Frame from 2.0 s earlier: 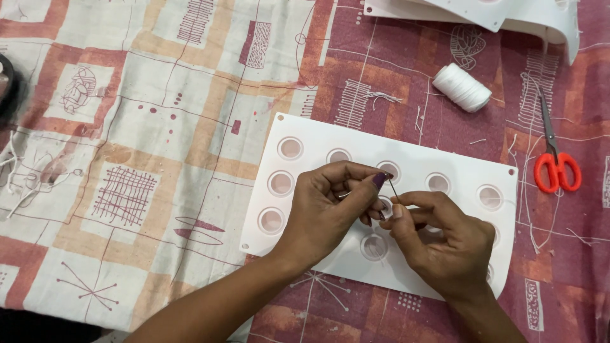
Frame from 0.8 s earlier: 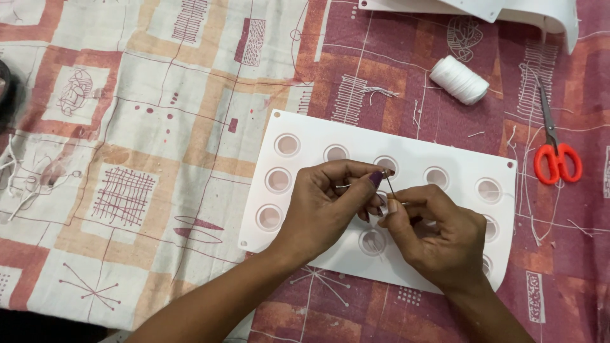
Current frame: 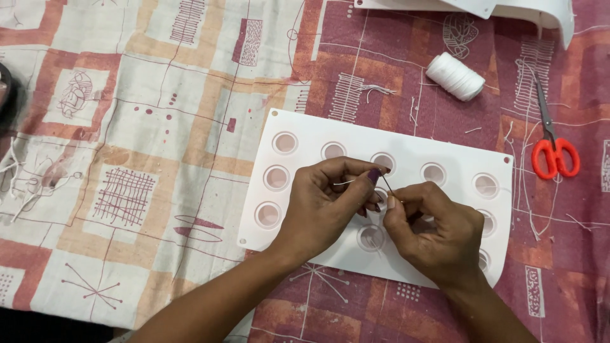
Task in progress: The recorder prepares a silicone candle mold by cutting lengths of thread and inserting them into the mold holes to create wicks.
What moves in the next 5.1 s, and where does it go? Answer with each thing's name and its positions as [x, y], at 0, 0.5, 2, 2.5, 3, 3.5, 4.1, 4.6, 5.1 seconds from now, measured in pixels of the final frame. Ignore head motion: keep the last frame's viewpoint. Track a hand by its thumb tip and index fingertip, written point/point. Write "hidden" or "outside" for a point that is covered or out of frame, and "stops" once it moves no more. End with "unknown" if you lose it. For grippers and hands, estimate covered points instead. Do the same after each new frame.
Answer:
sewing needle: [387, 185] [390, 185] [393, 191] [396, 196] [395, 195] [396, 194] [396, 192] stops
short white wick thread: [344, 183] [345, 183] [346, 186] [346, 190] [349, 186] [350, 186] [356, 179] stops
left hand: [370, 178]/[383, 170] [371, 179]/[380, 178] [375, 183]/[378, 186] [376, 187]/[378, 193] [375, 188]/[382, 185] [374, 187]/[382, 184] stops
right hand: [391, 198]/[396, 198] [396, 201]/[400, 201] [402, 208]/[402, 210] [407, 215]/[409, 218] [405, 214]/[407, 217] [405, 212]/[408, 218] [404, 209]/[406, 212] stops

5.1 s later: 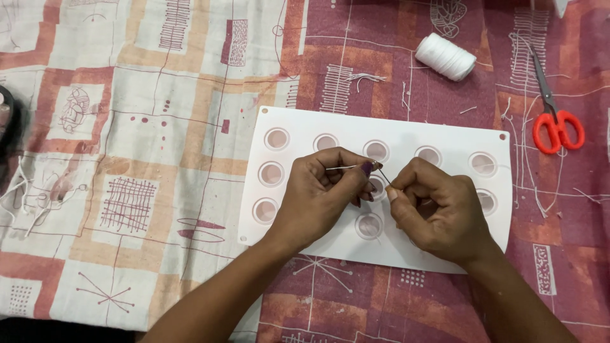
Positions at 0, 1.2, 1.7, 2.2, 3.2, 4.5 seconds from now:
sewing needle: [385, 177] [383, 166] [380, 165] [382, 165] [387, 165] hidden
short white wick thread: [345, 168] [357, 158] [353, 159] hidden hidden hidden
left hand: [363, 172]/[374, 168] [362, 164]/[362, 149] [362, 166]/[365, 159] [362, 165]/[367, 150] [358, 166]/[369, 130] [383, 181]/[385, 176]
right hand: [394, 198]/[398, 201] [387, 188]/[395, 179] [385, 184]/[393, 180] [388, 184]/[394, 179] [397, 184]/[398, 183] [424, 170]/[415, 147]

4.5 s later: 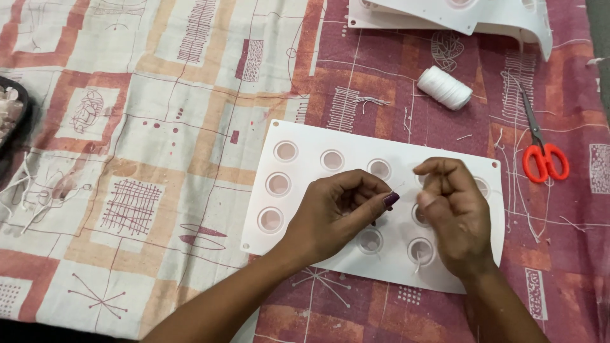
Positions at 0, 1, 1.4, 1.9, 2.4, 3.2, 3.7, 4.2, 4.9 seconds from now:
sewing needle: hidden hidden hidden hidden [426, 204] [427, 203] [428, 202] [410, 194] [387, 183]
short white wick thread: hidden hidden [399, 190] [397, 190] [396, 190] [395, 185] [394, 182] [395, 189] [382, 178]
left hand: [388, 202]/[390, 197] [388, 200]/[390, 195] [389, 203]/[390, 200] [388, 201]/[387, 199] [387, 202]/[387, 199] [384, 201]/[384, 198] [391, 208]/[386, 176] [384, 196]/[389, 188] [373, 178]/[379, 173]
right hand: [427, 194]/[418, 172] [413, 195]/[409, 176] [405, 195]/[404, 190] [428, 181]/[425, 176] [403, 195]/[401, 188] [412, 190]/[407, 177] [405, 191]/[403, 183] [402, 194]/[403, 187] [391, 204]/[385, 195]

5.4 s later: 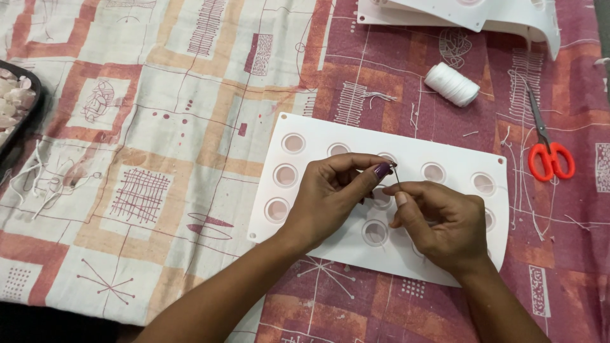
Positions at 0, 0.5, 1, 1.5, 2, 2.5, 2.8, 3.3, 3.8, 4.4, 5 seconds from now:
short white wick thread: [392, 169] [391, 171] [390, 173] [388, 175] [388, 179] [388, 180] [388, 180] [388, 180] [387, 180] [388, 174] [389, 164]

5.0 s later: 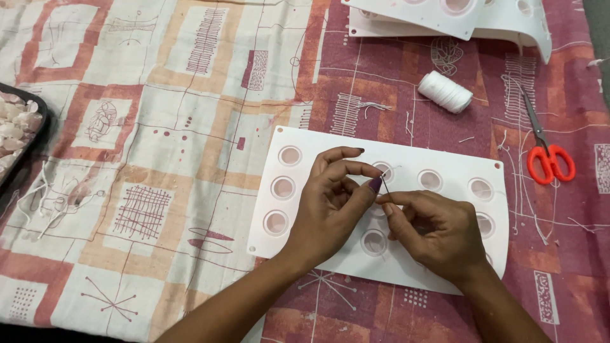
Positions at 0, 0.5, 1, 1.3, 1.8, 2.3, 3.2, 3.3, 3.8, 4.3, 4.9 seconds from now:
white silicone candle mold: [378, 206] [378, 206] [379, 212] [380, 209] [402, 140] [400, 136] [414, 152] [414, 153] [411, 180] [399, 206] [386, 217]
sewing needle: [387, 189] [392, 185] [511, 221] [477, 228] [413, 241] [397, 188] [389, 192] hidden hidden hidden hidden
short white wick thread: [383, 176] [385, 178] [505, 205] [471, 217] [410, 239] [412, 237] [406, 244] [399, 233] [391, 202] hidden hidden
left hand: [373, 185]/[377, 173] [375, 183]/[377, 179] [351, 293]/[373, 231] [362, 258]/[383, 212] [391, 175]/[383, 167] [384, 175]/[381, 159] [367, 184]/[379, 171] [364, 184]/[377, 173] [381, 201]/[397, 177] [380, 213]/[396, 199] [386, 216]/[396, 202]
right hand: [390, 212]/[383, 202] [394, 210]/[388, 200] [531, 272]/[511, 253] [590, 317]/[577, 296] [441, 273]/[432, 252] [402, 216]/[396, 206] [391, 207]/[382, 204] [396, 226]/[391, 221] [396, 229]/[388, 223] [408, 287]/[409, 241] [400, 192]/[389, 181]

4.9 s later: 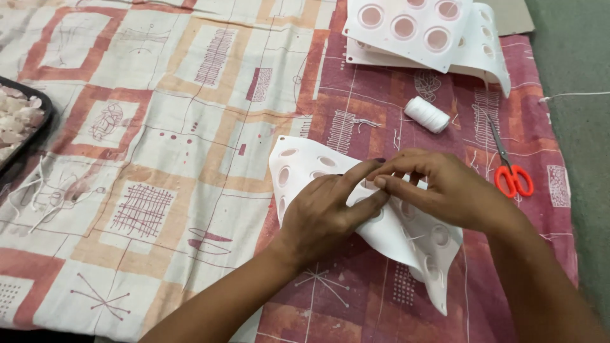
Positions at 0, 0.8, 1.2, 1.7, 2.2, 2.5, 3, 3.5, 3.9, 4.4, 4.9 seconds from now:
white silicone candle mold: [372, 210] [390, 194] [392, 191] [371, 220] [372, 217] [370, 216] [378, 205] [393, 196] [378, 213] [363, 236] [363, 233]
short white wick thread: hidden [379, 211] [379, 208] [374, 204] [369, 201] [365, 210] [359, 224] [369, 206] [363, 216] [355, 230] [355, 230]
left hand: [373, 204]/[382, 190] [376, 185]/[398, 167] [374, 193]/[396, 171] [356, 225]/[363, 218] [359, 225]/[366, 220] [360, 225]/[363, 220] [366, 201]/[384, 187] [376, 197]/[386, 177] [347, 233]/[379, 215] [329, 218]/[316, 160] [367, 146]/[367, 126]
right hand: [384, 186]/[373, 179] [385, 134]/[368, 150] [400, 121]/[393, 130] [407, 158]/[403, 166] [374, 211]/[367, 193] [368, 214]/[367, 199] [379, 192]/[370, 185] [382, 181]/[378, 181] [406, 192]/[397, 183] [452, 232]/[461, 221] [415, 154]/[417, 144]

